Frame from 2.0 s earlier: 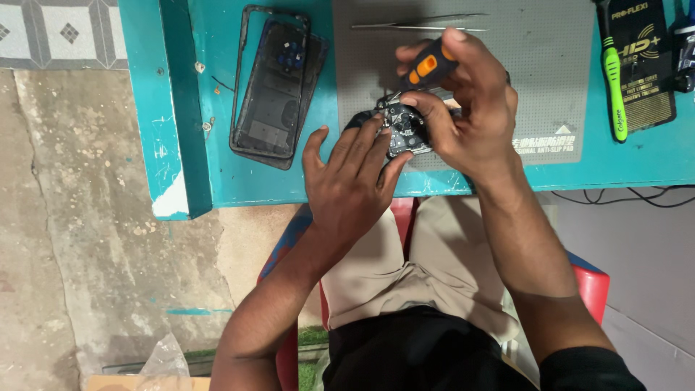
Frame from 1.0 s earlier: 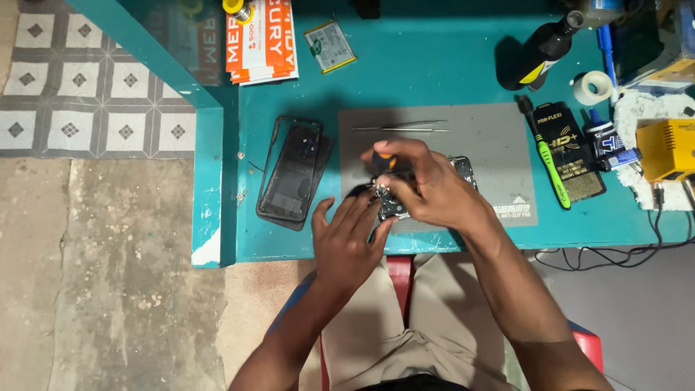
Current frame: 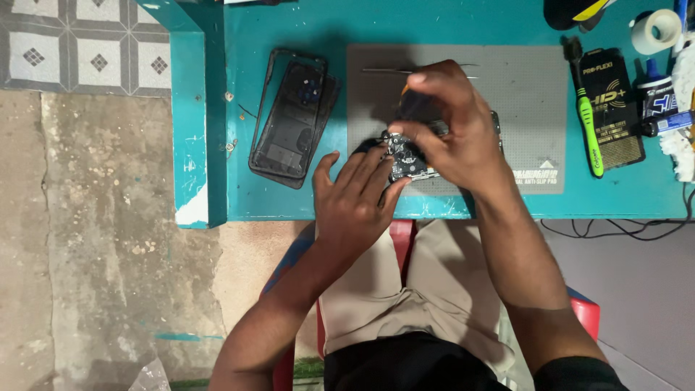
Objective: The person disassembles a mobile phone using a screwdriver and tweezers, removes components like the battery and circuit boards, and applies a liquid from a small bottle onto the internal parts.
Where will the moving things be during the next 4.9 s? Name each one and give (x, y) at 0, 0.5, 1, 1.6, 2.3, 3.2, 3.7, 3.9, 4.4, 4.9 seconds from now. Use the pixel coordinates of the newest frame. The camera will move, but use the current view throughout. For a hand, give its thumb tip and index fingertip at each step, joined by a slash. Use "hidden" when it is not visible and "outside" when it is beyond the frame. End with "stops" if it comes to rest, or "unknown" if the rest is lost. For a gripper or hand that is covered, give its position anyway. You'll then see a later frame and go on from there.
dark blue and orange screwdriver: (412, 102) (408, 86) (428, 89) (430, 83) (420, 92) (416, 93) (430, 89) (486, 63) (525, 101) (520, 105)
right hand: (397, 128)/(415, 80) (400, 118)/(420, 54) (408, 123)/(445, 68) (411, 111)/(448, 51) (407, 121)/(437, 66) (396, 122)/(431, 67) (411, 110)/(453, 61) (450, 90)/(530, 40) (511, 120)/(525, 76) (430, 178)/(437, 137)

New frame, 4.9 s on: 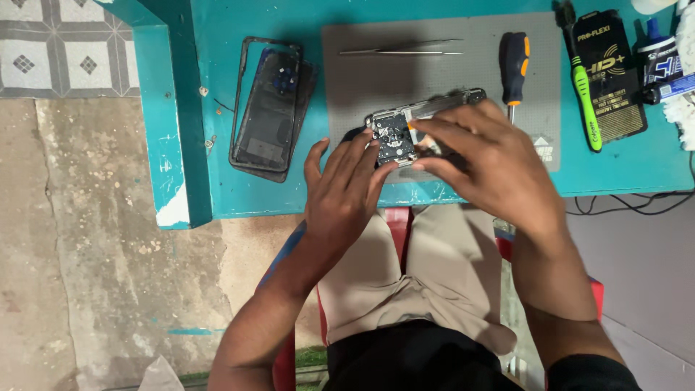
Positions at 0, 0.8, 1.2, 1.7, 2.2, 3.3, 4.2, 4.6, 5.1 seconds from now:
left hand: (392, 168)/(375, 146) (391, 168)/(373, 146) (388, 168)/(375, 148) (398, 164)/(379, 107) (396, 176)/(380, 107) (377, 129)/(374, 110) (383, 124)/(374, 126) stops
right hand: (420, 165)/(425, 120) (408, 163)/(407, 148) (411, 164)/(409, 150) (413, 161)/(409, 149) (409, 160)/(409, 149) (411, 162)/(416, 152) (409, 166)/(415, 157) stops

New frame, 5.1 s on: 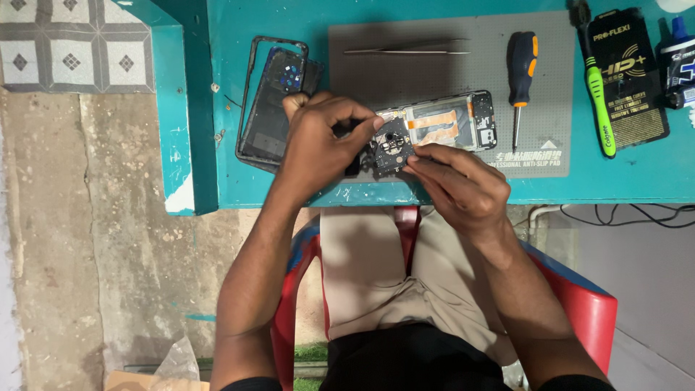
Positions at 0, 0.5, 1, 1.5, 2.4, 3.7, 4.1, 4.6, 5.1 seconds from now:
black phone motherboard cover: (391, 147) (389, 146) (390, 147) (389, 149) (389, 151) (388, 159) (394, 166) (400, 171) (400, 170)
left hand: (380, 124)/(373, 124) (380, 120)/(376, 117) (377, 121)/(376, 118) (377, 120)/(376, 118) (376, 122)/(379, 118) (381, 131)/(377, 111) (391, 140)/(388, 119) (394, 146)/(394, 127) (394, 145)/(393, 126)
right hand: (408, 167)/(413, 158) (406, 168)/(413, 158) (406, 170)/(413, 160) (407, 170)/(414, 162) (407, 170)/(416, 162) (411, 154)/(415, 136) (401, 157)/(407, 129) (410, 147)/(417, 134) (419, 139)/(417, 129)

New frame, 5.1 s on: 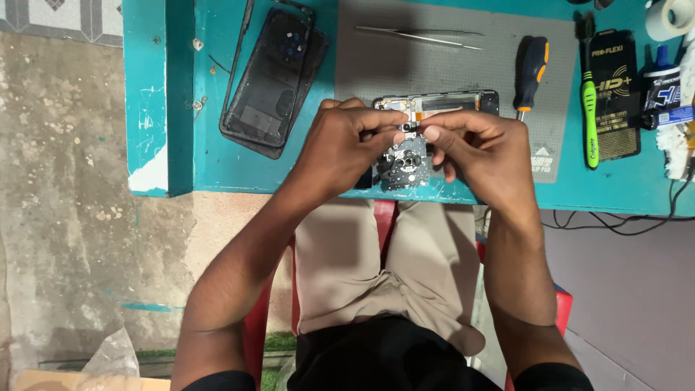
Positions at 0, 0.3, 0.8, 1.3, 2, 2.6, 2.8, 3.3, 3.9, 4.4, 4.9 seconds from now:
right hand: (428, 133)/(425, 122) (413, 145)/(421, 124) (419, 140)/(424, 126) (417, 142)/(420, 126) (412, 141)/(416, 124) (416, 145)/(418, 126) (414, 147)/(417, 134) (412, 149)/(413, 132) (416, 149)/(416, 132) (415, 145)/(417, 129) (414, 140)/(415, 129)

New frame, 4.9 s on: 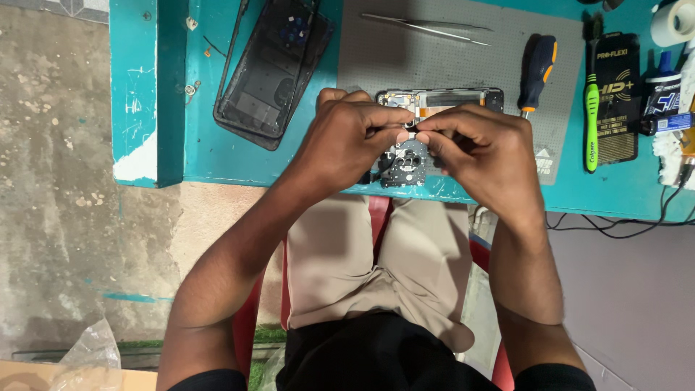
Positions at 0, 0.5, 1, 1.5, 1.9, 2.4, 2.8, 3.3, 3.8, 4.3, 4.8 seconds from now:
black phone motherboard cover: (403, 163) (401, 163) (402, 162) (402, 162) (403, 162) (402, 162) (401, 161) (401, 161) (401, 162) (390, 151) (390, 152)
left hand: (406, 137)/(408, 117) (405, 137)/(406, 119) (405, 137)/(407, 117) (403, 135)/(405, 115) (404, 135)/(406, 113) (402, 134)/(404, 112) (402, 133)/(405, 113) (402, 134)/(406, 111) (400, 135)/(401, 115) (387, 118)/(386, 96) (388, 119)/(388, 97)
right hand: (420, 136)/(422, 125) (428, 129)/(422, 122) (421, 135)/(421, 121) (429, 129)/(424, 119) (422, 130)/(420, 114) (421, 131)/(420, 104) (422, 135)/(420, 97) (424, 137)/(420, 100) (441, 126)/(428, 108) (439, 141)/(438, 124) (426, 157)/(422, 146)

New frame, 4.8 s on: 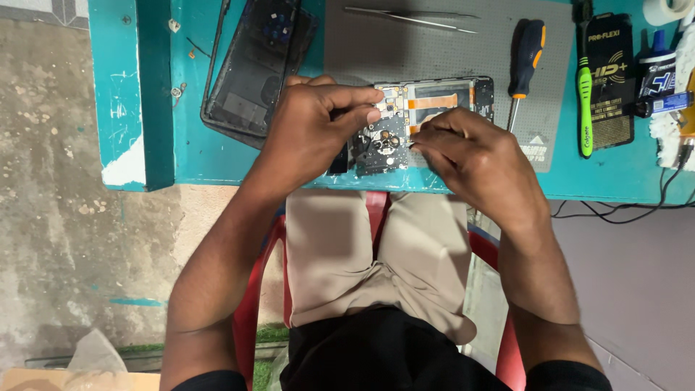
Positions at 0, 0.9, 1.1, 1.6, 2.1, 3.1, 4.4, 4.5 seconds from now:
left hand: (378, 113)/(377, 91) (378, 113)/(377, 90) (378, 113)/(376, 90) (378, 109)/(377, 86) (389, 118)/(387, 97) (387, 122)/(388, 101) (379, 115)/(379, 92) (379, 116)/(376, 92)
right hand: (418, 151)/(414, 139) (430, 136)/(430, 131) (429, 134)/(432, 128) (431, 135)/(430, 125) (432, 129)/(437, 123) (419, 123)/(418, 121) (425, 125)/(423, 108) (424, 130)/(425, 114)

